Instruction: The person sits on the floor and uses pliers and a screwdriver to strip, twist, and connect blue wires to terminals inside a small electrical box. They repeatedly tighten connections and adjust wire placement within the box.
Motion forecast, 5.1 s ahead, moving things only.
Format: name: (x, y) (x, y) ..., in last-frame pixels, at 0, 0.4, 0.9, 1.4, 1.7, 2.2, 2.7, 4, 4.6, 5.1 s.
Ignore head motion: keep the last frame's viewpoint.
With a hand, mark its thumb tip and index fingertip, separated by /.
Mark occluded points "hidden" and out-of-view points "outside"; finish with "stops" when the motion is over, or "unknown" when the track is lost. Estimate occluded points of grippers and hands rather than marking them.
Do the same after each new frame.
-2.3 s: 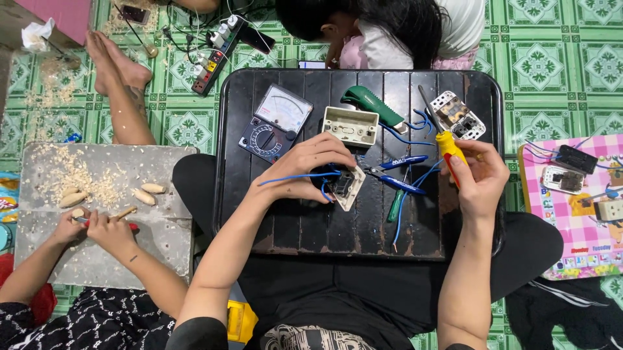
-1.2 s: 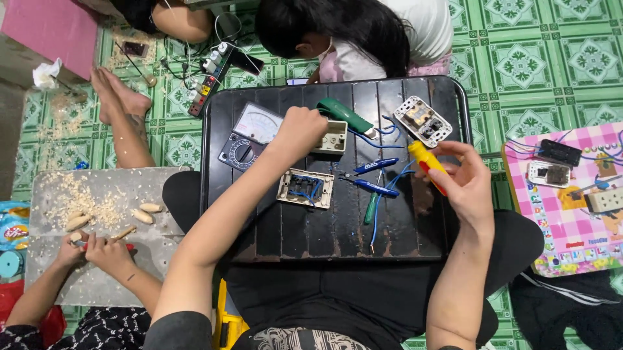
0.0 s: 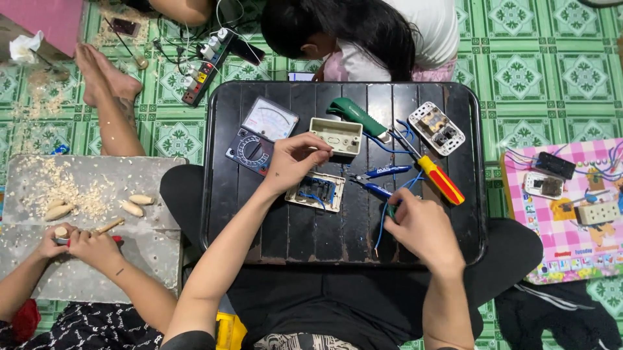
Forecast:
cream socket plate with blue wires: (316, 192) (316, 192) (316, 192) (316, 192) (316, 192) (316, 192) (322, 190) (338, 188) stops
small green screwdriver: (390, 208) (391, 190) (370, 183) (366, 181) (366, 179) hidden hidden hidden hidden hidden
left hand: (330, 152)/(331, 148) (340, 162)/(339, 156) (345, 165)/(347, 159) (346, 170)/(350, 166) (346, 170)/(350, 155) (346, 168)/(349, 148) (317, 231)/(330, 172) (325, 196)/(343, 175) (326, 202)/(343, 177) (325, 205)/(343, 178)
right hand: (388, 224)/(393, 209) (391, 188)/(383, 175) (374, 183)/(364, 166) (360, 185)/(354, 172) (363, 183)/(354, 167) (365, 178)/(353, 168) (360, 191)/(345, 188) (372, 190)/(352, 185) (361, 179)/(357, 181) (358, 180)/(355, 181)

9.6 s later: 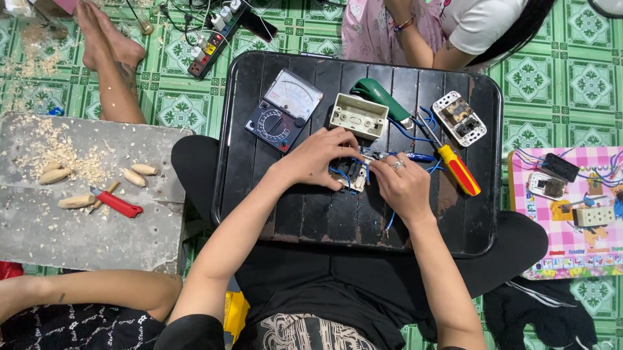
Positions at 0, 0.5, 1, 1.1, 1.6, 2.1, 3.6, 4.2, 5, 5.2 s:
right hand: (373, 159)/(375, 163) (373, 160)/(375, 163) (374, 162)/(375, 163) (375, 162)/(375, 163) (374, 161)/(376, 164) (372, 161)/(375, 164) (367, 172)/(368, 165) (383, 164)/(375, 164) (389, 163)/(384, 167) (388, 165)/(380, 169)

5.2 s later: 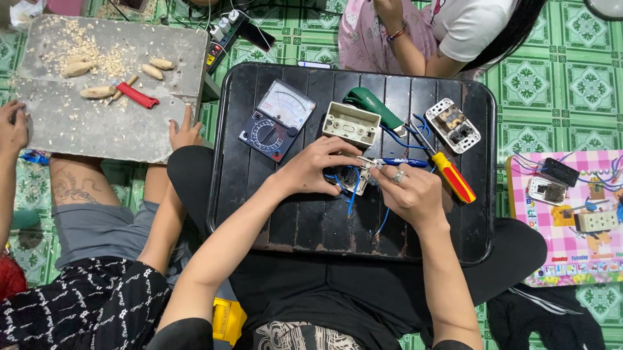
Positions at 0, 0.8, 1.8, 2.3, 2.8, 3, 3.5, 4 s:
small green screwdriver: hidden (392, 181) (393, 180) (393, 179) (392, 179) (392, 178) (407, 173) (414, 179)
left hand: (341, 187)/(362, 164) (337, 188)/(361, 167) (350, 193)/(364, 167) (343, 189)/(366, 156) (341, 193)/(363, 165) (340, 190)/(365, 166) (347, 187)/(360, 154) (358, 195)/(363, 156)
right hand: (384, 169)/(376, 173) (379, 179)/(376, 176) (381, 174)/(375, 174) (383, 163)/(379, 159) (375, 172)/(371, 175) (378, 174)/(374, 173) (386, 165)/(388, 160) (398, 163)/(395, 161)

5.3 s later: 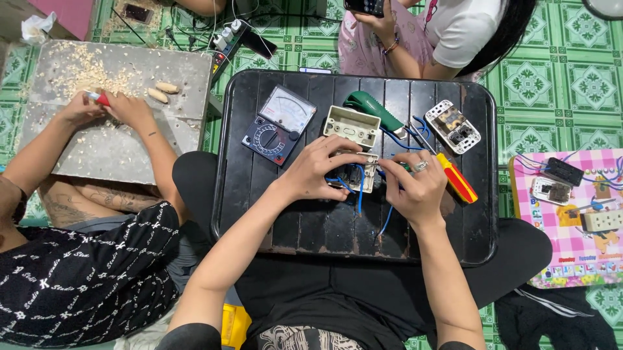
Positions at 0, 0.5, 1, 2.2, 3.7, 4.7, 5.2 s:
cream socket plate with blue wires: (357, 172) (358, 174) (356, 179) (353, 185) (345, 175) stops
left hand: (353, 190)/(367, 161) (349, 191)/(366, 162) (345, 192)/(366, 165) (341, 202)/(358, 167) (338, 201)/(337, 196) (351, 200)/(344, 194) (354, 207)/(346, 195)

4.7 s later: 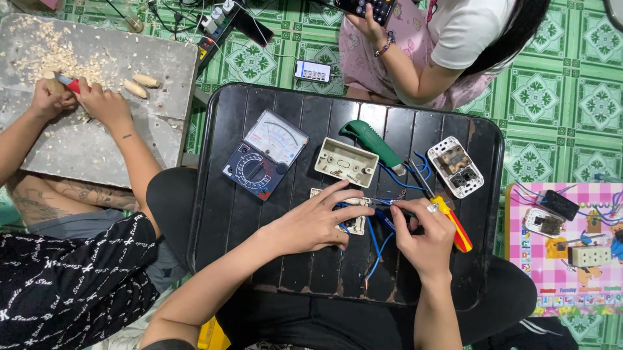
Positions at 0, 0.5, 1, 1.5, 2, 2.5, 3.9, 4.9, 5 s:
small green screwdriver: (406, 211) (408, 217) (418, 212) (417, 213) (413, 209) (401, 213) hidden (357, 252) (357, 254)
left hand: (347, 244)/(340, 237) (350, 257)/(342, 241) (348, 219)/(351, 222) (354, 222)/(361, 214) (355, 233)/(345, 227) (350, 221)/(351, 223) (347, 224)/(344, 223) stops
right hand: (395, 207)/(393, 205) (392, 208)/(391, 205) (404, 205)/(402, 197) (410, 214)/(403, 204) (407, 207)/(395, 202) (395, 208)/(382, 204) (356, 226)/(357, 227) (357, 223)/(355, 224) (360, 221)/(356, 224)

